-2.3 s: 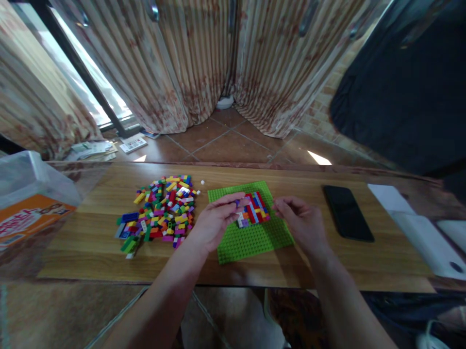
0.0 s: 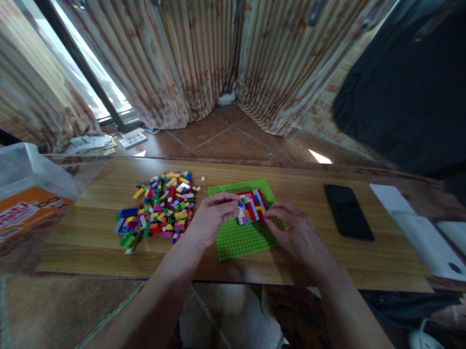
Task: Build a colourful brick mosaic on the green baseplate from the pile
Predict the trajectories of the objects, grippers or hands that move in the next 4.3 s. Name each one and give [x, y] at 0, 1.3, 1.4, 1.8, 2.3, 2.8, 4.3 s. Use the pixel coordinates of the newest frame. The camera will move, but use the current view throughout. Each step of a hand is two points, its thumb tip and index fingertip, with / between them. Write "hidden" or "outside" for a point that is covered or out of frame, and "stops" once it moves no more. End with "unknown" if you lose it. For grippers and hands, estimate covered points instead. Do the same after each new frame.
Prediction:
small purple brick: [240, 204] [241, 204] [242, 204] [241, 204] [241, 204] [242, 204] [252, 211]
left hand: [242, 204]/[240, 200] [244, 206]/[241, 202] [244, 205]/[241, 202] [243, 206]/[241, 202] [244, 206]/[241, 203] [244, 205]/[241, 202] [258, 213]/[254, 212]
right hand: [268, 219]/[263, 221] [268, 217]/[264, 218] [269, 216]/[265, 217] [272, 213]/[270, 212] [267, 209]/[267, 213] [267, 208]/[266, 213] [255, 215]/[251, 217]

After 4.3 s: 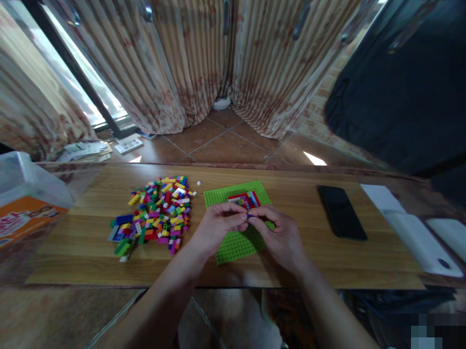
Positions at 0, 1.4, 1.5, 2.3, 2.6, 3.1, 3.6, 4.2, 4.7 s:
small purple brick: [247, 215] [246, 203] [242, 206] [240, 203] hidden hidden hidden hidden hidden
left hand: [252, 217]/[248, 215] [226, 211]/[232, 207] [225, 211]/[232, 206] [228, 216]/[238, 204] [228, 217]/[238, 204] [229, 217]/[239, 204] [229, 216]/[239, 206] [233, 207]/[236, 202] [224, 208]/[232, 206]
right hand: [250, 219]/[246, 221] [251, 208]/[243, 204] [246, 206]/[238, 205] [241, 204]/[235, 200] [241, 197]/[238, 199] [241, 199]/[239, 202] [240, 199]/[239, 203] [235, 207]/[230, 205] [240, 202]/[236, 203]

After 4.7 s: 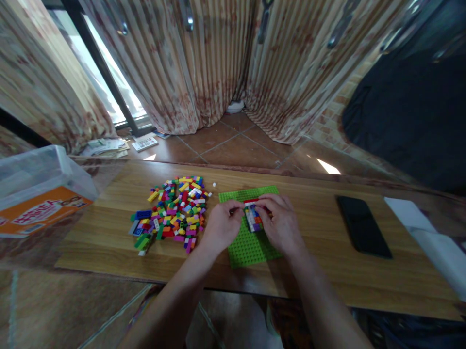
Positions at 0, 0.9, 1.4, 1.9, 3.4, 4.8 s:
left hand: [240, 211]/[248, 209] [244, 216]/[253, 211] [244, 214]/[253, 213] [217, 195]/[224, 192] [255, 208]/[257, 212] [250, 203]/[249, 201]
right hand: [257, 206]/[253, 207] [255, 202]/[253, 205] [254, 201]/[251, 207] [263, 199]/[259, 203] [284, 203]/[277, 204] [274, 209]/[269, 206]

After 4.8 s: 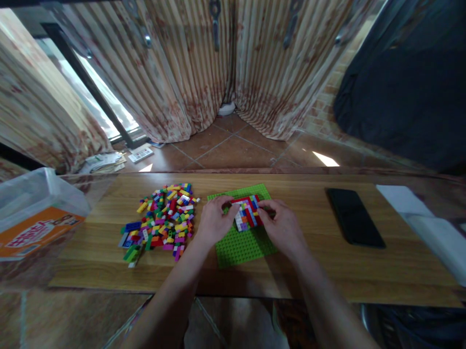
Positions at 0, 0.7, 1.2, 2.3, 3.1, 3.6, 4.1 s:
left hand: [237, 205]/[237, 203] [238, 205]/[237, 207] [219, 202]/[224, 198] [228, 213]/[233, 213] [232, 213]/[233, 211] [228, 213]/[234, 208] [231, 206]/[231, 205]

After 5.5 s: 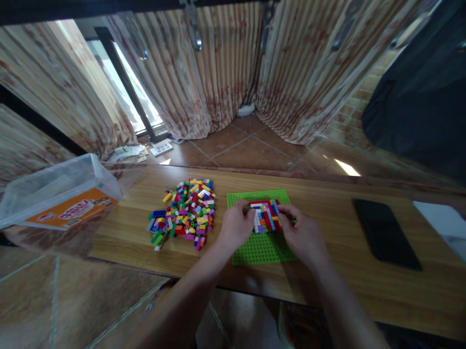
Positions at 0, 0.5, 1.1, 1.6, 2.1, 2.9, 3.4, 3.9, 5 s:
yellow brick: hidden hidden hidden hidden hidden [217, 209] [231, 206] [247, 206] [257, 208]
small yellow brick: hidden hidden hidden hidden hidden hidden [223, 209] [250, 212] hidden
left hand: [251, 210]/[252, 207] [252, 209]/[251, 206] [230, 194]/[233, 193] [193, 186]/[195, 184] [194, 192]/[197, 189] [213, 208]/[214, 211] [231, 215]/[232, 209] [247, 209]/[249, 206] [262, 213]/[256, 206]
right hand: [282, 215]/[276, 208] [281, 216]/[275, 208] [279, 208]/[273, 204] [204, 223]/[197, 218] [203, 224]/[199, 221] [213, 212]/[209, 208] [232, 213]/[232, 204] [256, 213]/[254, 204] [260, 212]/[257, 211]

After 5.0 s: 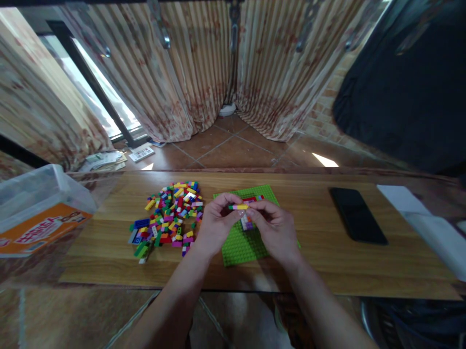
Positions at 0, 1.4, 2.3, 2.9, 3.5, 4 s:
yellow brick: [242, 207] [226, 203] [231, 202] [240, 206] [228, 200] [230, 203]
left hand: [248, 211]/[242, 205] [231, 208]/[227, 202] [234, 205]/[232, 205] [241, 208]/[240, 206] [230, 201]/[228, 203] [232, 203]/[230, 205]
right hand: [246, 210]/[243, 210] [253, 210]/[249, 211] [252, 208]/[252, 209] [245, 209]/[241, 211] [257, 206]/[256, 208] [252, 215]/[250, 216]

